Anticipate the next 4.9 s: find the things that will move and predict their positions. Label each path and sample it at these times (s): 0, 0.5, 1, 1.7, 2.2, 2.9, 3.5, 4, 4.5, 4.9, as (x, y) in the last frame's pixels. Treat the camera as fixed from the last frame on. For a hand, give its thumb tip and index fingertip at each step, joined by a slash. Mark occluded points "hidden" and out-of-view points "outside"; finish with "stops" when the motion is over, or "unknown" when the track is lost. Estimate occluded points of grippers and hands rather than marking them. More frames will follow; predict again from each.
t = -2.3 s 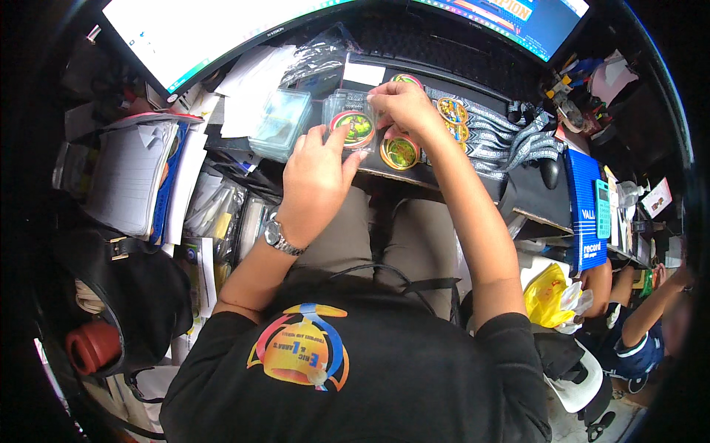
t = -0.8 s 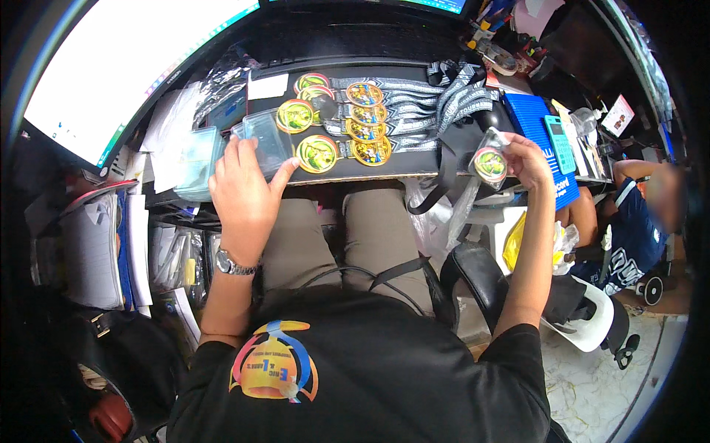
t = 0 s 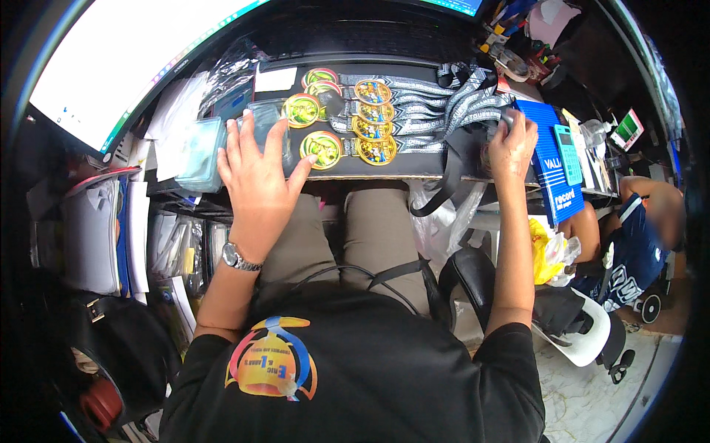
round medal with grey lanyard: (372, 92) (366, 89) (365, 74) (494, 171) (533, 192) (536, 252) (509, 216) (477, 203) (469, 201) (467, 202)
left hand: (307, 157)/(280, 119) (292, 157)/(269, 123) (336, 92)/(392, 103) outside (113, 101)/(126, 70) (236, 264)/(243, 217) (418, 230)/(434, 187) (435, 229)/(437, 190) (432, 219)/(425, 171) (430, 218)/(428, 171)
right hand: (500, 122)/(506, 109) (364, 105)/(367, 71) (368, 67)/(377, 58) (497, 143)/(482, 135) (528, 162)/(516, 158) (526, 239)/(522, 222) (489, 217)/(488, 204) (452, 208)/(453, 193) (448, 218)/(449, 191) (438, 213)/(450, 191)

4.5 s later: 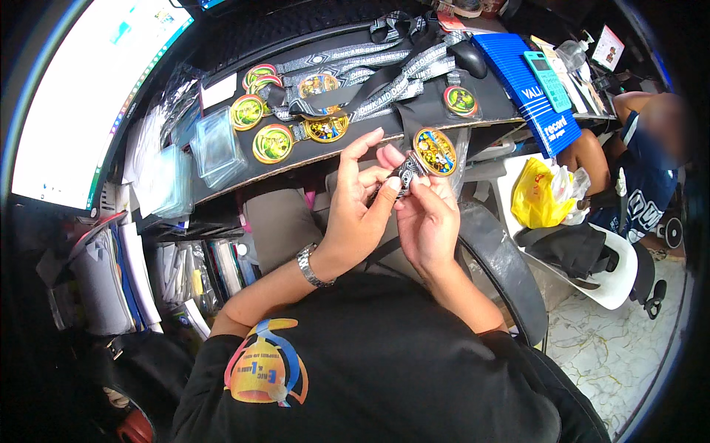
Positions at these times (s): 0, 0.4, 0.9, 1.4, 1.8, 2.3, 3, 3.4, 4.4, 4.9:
round medal with grey lanyard: (434, 152) (433, 154) (443, 147) (488, 143) (445, 156) (449, 150) (406, 192) (405, 185) (407, 169) (407, 172)
left hand: (397, 181)/(376, 132) (397, 181)/(381, 132) (397, 184)/(384, 139) (414, 264)/(417, 258) (424, 304)/(427, 285) (411, 183)/(418, 191) (378, 145)/(416, 147) (406, 174)/(424, 144) (211, 125)/(183, 101) (235, 132)/(205, 131)
right hand: (415, 176)/(412, 147) (403, 174)/(413, 146) (412, 165)/(423, 140) (457, 152)/(465, 134) (419, 177)/(424, 164) (425, 177)/(427, 151) (423, 191)/(430, 173) (421, 187)/(426, 184) (416, 177)/(417, 168) (415, 179)/(417, 176)

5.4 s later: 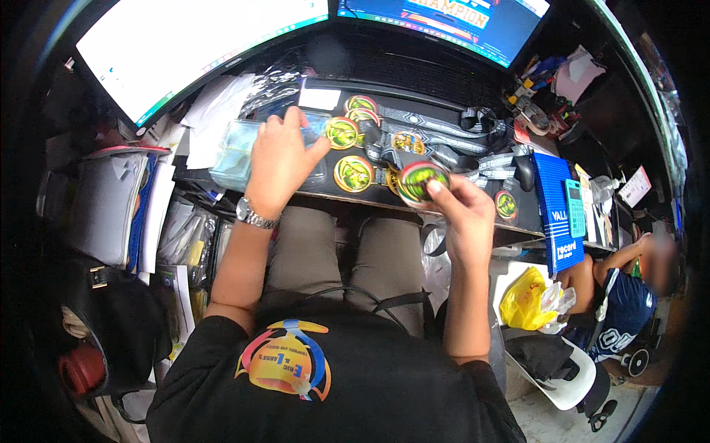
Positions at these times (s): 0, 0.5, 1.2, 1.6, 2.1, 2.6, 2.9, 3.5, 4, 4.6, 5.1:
round medal with grey lanyard: (423, 184) (347, 130) (330, 130) (319, 146) (314, 152) (317, 155) (324, 157) (372, 166) (523, 207) (505, 193) (506, 195)
clear plastic case: (312, 138) (308, 137) (277, 109) (294, 125) (306, 149) (310, 152) (319, 148) (374, 163) (523, 205) (504, 197) (505, 198)
left hand: (321, 140)/(299, 124) (316, 148)/(300, 134) (281, 110)/(258, 83) (301, 129)/(289, 94) (302, 161)/(297, 123) (305, 155)/(295, 122) (316, 134)/(299, 114) (371, 158)/(346, 109) (368, 168)/(361, 122) (318, 140)/(316, 117) (339, 159)/(338, 137)
right hand: (431, 183)/(429, 184) (357, 124)/(351, 129) (337, 124)/(335, 132) (322, 142)/(332, 136) (319, 146)/(334, 133) (324, 153)/(349, 135) (332, 152)/(344, 136) (401, 155)/(382, 149) (533, 210)/(525, 208) (515, 201)/(517, 202) (516, 200)/(520, 196)

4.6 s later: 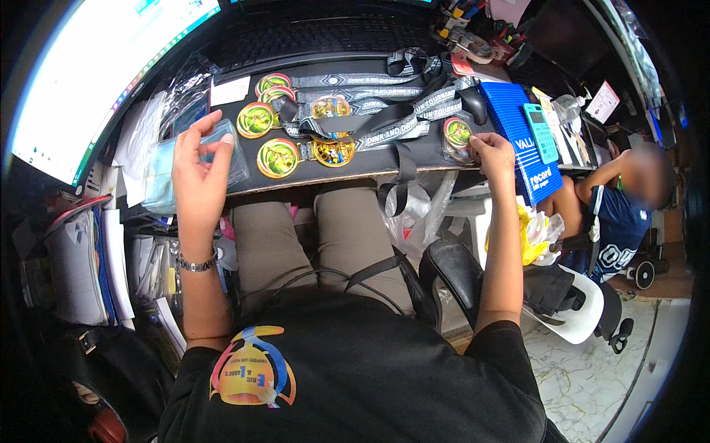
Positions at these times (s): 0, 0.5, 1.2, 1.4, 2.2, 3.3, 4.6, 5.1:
round medal with grey lanyard: (331, 109) (331, 109) (328, 106) (328, 104) (393, 11) (507, 215) (378, 230) (424, 208)
left hand: (227, 137)/(220, 115) (259, 149)/(252, 126) (277, 166)/(270, 137) (291, 171)/(286, 143) (340, 75)/(342, 106) (214, 311)/(210, 301) (153, 387)/(130, 358) (352, 262)/(337, 233)
right hand: (471, 138)/(474, 139) (473, 137)/(477, 131) (331, 122)/(335, 92) (332, 123)/(338, 93) outside (501, 184)/(494, 184) (372, 222)/(365, 219) (409, 215)/(400, 207)

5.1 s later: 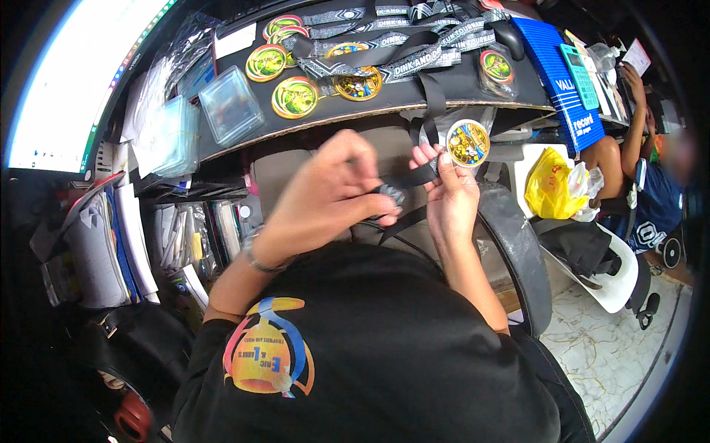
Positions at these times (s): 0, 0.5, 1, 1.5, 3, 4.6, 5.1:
round medal with grey lanyard: (467, 143) (451, 128) (449, 131) (460, 124) (395, 205) (321, 114) (317, 63)
left hand: (386, 206)/(367, 172) (409, 175)/(389, 152) (408, 171)/(389, 140) (413, 191)/(404, 147) (375, 123)/(412, 149) (252, 132)/(246, 50) (255, 115)/(241, 50)
right hand: (448, 154)/(436, 145) (440, 151)/(419, 134) (416, 165)/(420, 132) (431, 151)/(437, 122) (421, 178)/(403, 150) (329, 105)/(323, 103) (320, 44)/(300, 55)

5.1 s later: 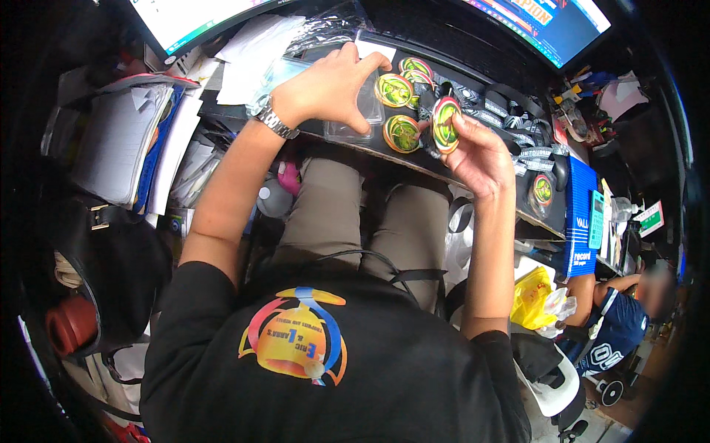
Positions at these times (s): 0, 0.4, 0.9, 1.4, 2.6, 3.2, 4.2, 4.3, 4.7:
round medal with grey lanyard: (446, 124) (429, 93) (425, 82) (396, 85) (360, 104) (361, 103) (393, 104) (454, 125) (550, 208)
clear plastic case: (362, 109) (359, 110) (361, 100) (353, 64) (335, 94) (363, 107) (397, 106) (458, 127) (550, 208)
left hand: (363, 125)/(387, 67) (360, 126)/(377, 79) (360, 130)/(381, 65) (361, 110)/(371, 14) (312, 76)/(302, 50) (373, 131)/(361, 51) (377, 124)/(359, 64) (373, 123)/(355, 66) (375, 129)/(353, 75)
right hand: (459, 114)/(436, 109) (445, 86)/(429, 82) (439, 78)/(426, 74) (405, 80)/(400, 78) (364, 96)/(383, 76) (374, 96)/(379, 94) (421, 115)/(415, 99) (481, 139)/(474, 118) (560, 217)/(564, 209)

